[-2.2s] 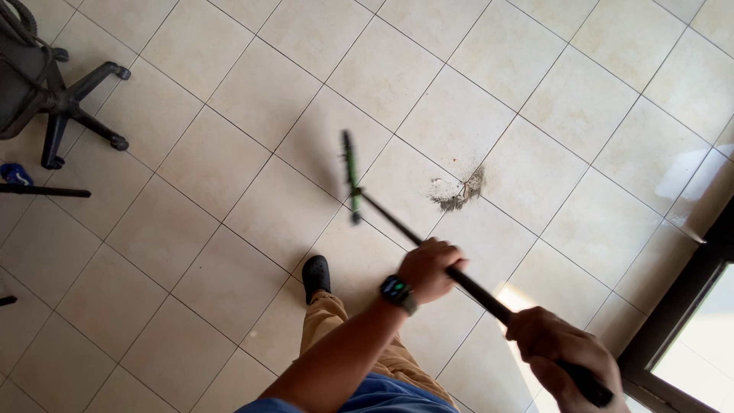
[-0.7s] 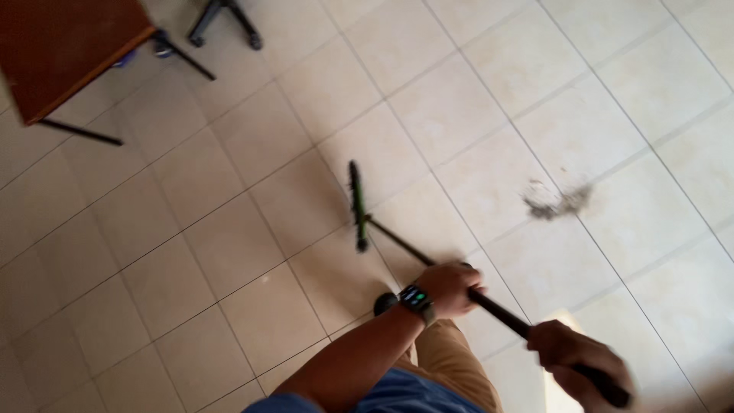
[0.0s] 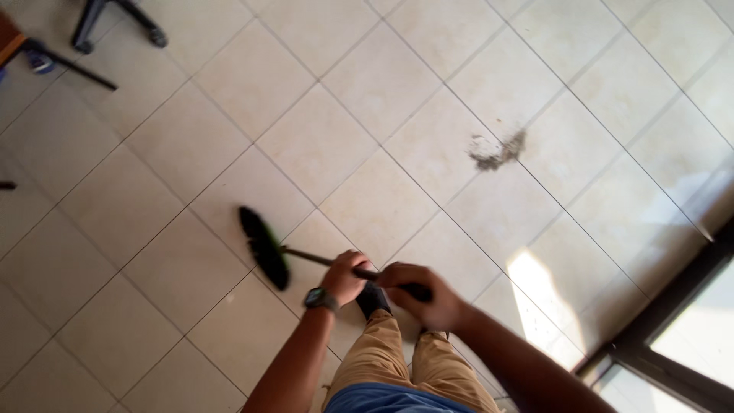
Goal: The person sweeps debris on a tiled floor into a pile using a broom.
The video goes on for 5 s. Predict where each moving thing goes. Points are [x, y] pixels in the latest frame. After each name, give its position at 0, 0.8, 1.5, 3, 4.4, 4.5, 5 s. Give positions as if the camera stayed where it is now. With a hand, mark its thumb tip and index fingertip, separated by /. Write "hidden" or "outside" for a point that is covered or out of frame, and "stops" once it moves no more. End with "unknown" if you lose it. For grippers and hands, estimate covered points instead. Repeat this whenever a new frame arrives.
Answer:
broom with green and black head: [321, 262] [591, 226] [676, 171] [691, 149] outside outside [639, 95]
left hand: [366, 268]/[367, 265] [611, 263]/[595, 265] [689, 203]/[671, 208] [704, 178]/[688, 184] outside/[723, 183] outside [649, 141]/[628, 150]
right hand: [393, 294]/[382, 288] outside outside outside outside outside outside

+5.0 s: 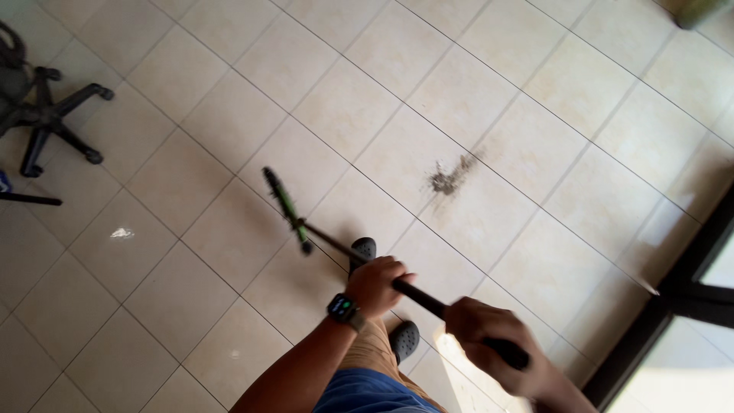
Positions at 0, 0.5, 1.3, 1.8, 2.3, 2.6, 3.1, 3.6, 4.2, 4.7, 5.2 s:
broom with green and black head: [353, 256] [274, 174] [374, 105] [350, 86] [450, 104] [365, 150] [424, 191] [488, 175] [487, 212] [540, 162] [419, 202]
left hand: [412, 275]/[397, 284] [316, 195]/[318, 195] [415, 138]/[423, 135] [380, 130]/[390, 127] [481, 155]/[488, 152] [409, 196]/[401, 200] [454, 221]/[454, 223] [528, 214]/[522, 216] [520, 244]/[514, 248] [577, 201]/[565, 207] [455, 225]/[449, 229]
right hand: [468, 348]/[476, 348] [327, 178]/[321, 177] [477, 149]/[463, 153] [403, 101]/[393, 100] [515, 149]/[508, 157] [458, 196]/[453, 201] [504, 218]/[496, 215] [612, 244]/[621, 259] [585, 242]/[597, 249] [633, 254]/[650, 264] [533, 221]/[544, 229]

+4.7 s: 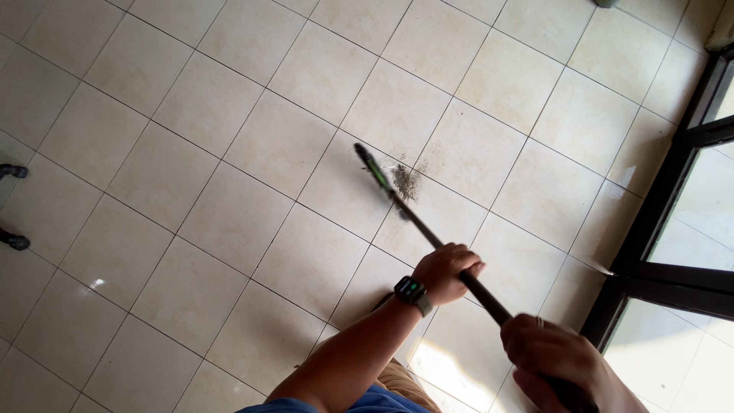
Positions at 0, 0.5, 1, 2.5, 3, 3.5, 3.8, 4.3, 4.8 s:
broom with green and black head: [432, 239] [321, 293] [415, 226] outside [312, 297] [386, 99] [321, 131] [401, 66] [336, 57]
left hand: [483, 264]/[474, 268] [376, 292]/[372, 296] [459, 247]/[454, 251] outside [286, 271]/[281, 264] [318, 46]/[317, 32] [273, 29]/[270, 23] [355, 9]/outside outside
right hand: [508, 370]/[524, 383] [419, 324]/[431, 332] [476, 297]/[485, 309] [324, 387]/[328, 397] [303, 274]/[310, 277] [367, 102]/[367, 113] [314, 140]/[310, 150] [379, 82]/[379, 91] [327, 74]/[326, 88]

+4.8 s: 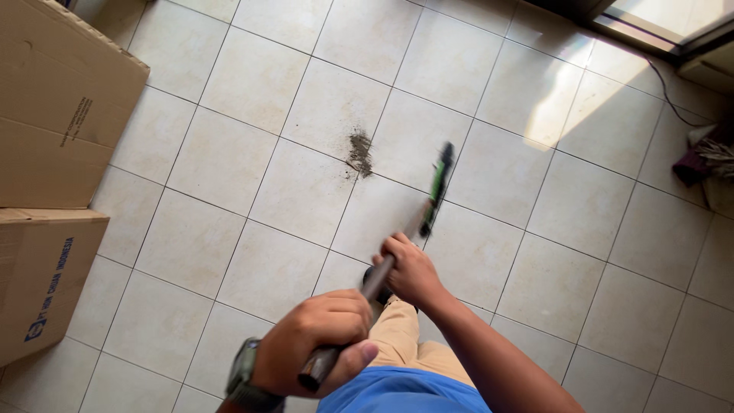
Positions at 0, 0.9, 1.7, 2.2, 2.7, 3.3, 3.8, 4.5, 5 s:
broom with green and black head: [399, 243] [364, 287] [211, 170] [280, 188] [219, 76] [248, 85] [287, 67] [251, 41] [234, 121]
left hand: [369, 350]/[347, 349] [311, 302]/[321, 300] [97, 254]/[97, 250] [205, 203]/[212, 202] [115, 123]/[114, 109] [188, 103]/[192, 96] [171, 100]/[175, 84] [204, 66]/[212, 60] [120, 138]/[122, 132]
right hand: [374, 257]/[385, 256] [342, 273]/[345, 264] [224, 194]/[234, 194] [288, 206]/[294, 202] [230, 126]/[239, 126] [254, 125]/[262, 125] [289, 125]/[299, 127] [259, 97]/[265, 95] [255, 159]/[266, 161]

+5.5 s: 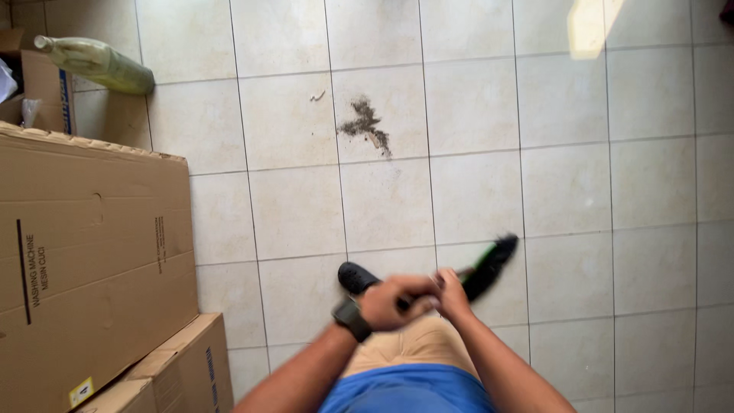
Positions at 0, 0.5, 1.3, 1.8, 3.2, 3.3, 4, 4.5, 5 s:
broom with green and black head: [455, 281] [349, 194] [395, 276] [313, 388] [219, 308] [213, 280] [193, 207] [220, 193] [299, 125]
left hand: [436, 304]/[441, 298] [367, 274]/[367, 267] [396, 271]/[387, 267] [345, 337]/[345, 343] [256, 259]/[257, 255] [262, 235]/[262, 229] [247, 190]/[255, 183] [281, 180]/[288, 182] [374, 132]/[378, 129]
right hand: [430, 290]/[436, 280] [337, 197]/[344, 198] [404, 308]/[414, 297] [358, 351]/[355, 350] [235, 264]/[233, 266] [224, 238]/[226, 242] [271, 176]/[265, 178] [269, 189]/[274, 196] [361, 139]/[360, 147]

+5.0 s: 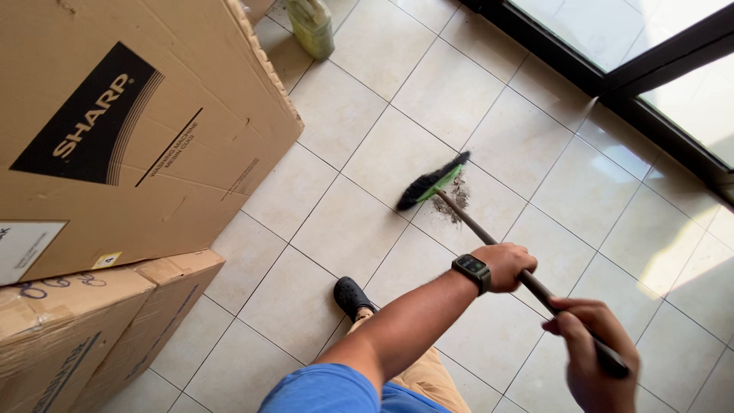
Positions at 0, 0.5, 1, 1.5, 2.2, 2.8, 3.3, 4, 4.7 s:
broom with green and black head: [482, 234] [494, 191] [578, 213] [697, 202] [629, 172] [726, 158] outside [690, 278] [606, 237]
left hand: [521, 275]/[526, 276] [538, 238]/[540, 231] [580, 239]/[585, 238] [727, 245]/[715, 239] [604, 223]/[634, 199] [700, 214]/[718, 202] [704, 203]/[721, 176] [607, 299]/[628, 269] [611, 278]/[613, 257]
right hand: [564, 316]/[553, 316] [580, 253]/[570, 247] [703, 273]/[679, 272] outside [694, 245]/[692, 242] outside outside outside/[722, 353] [701, 352]/[691, 341]

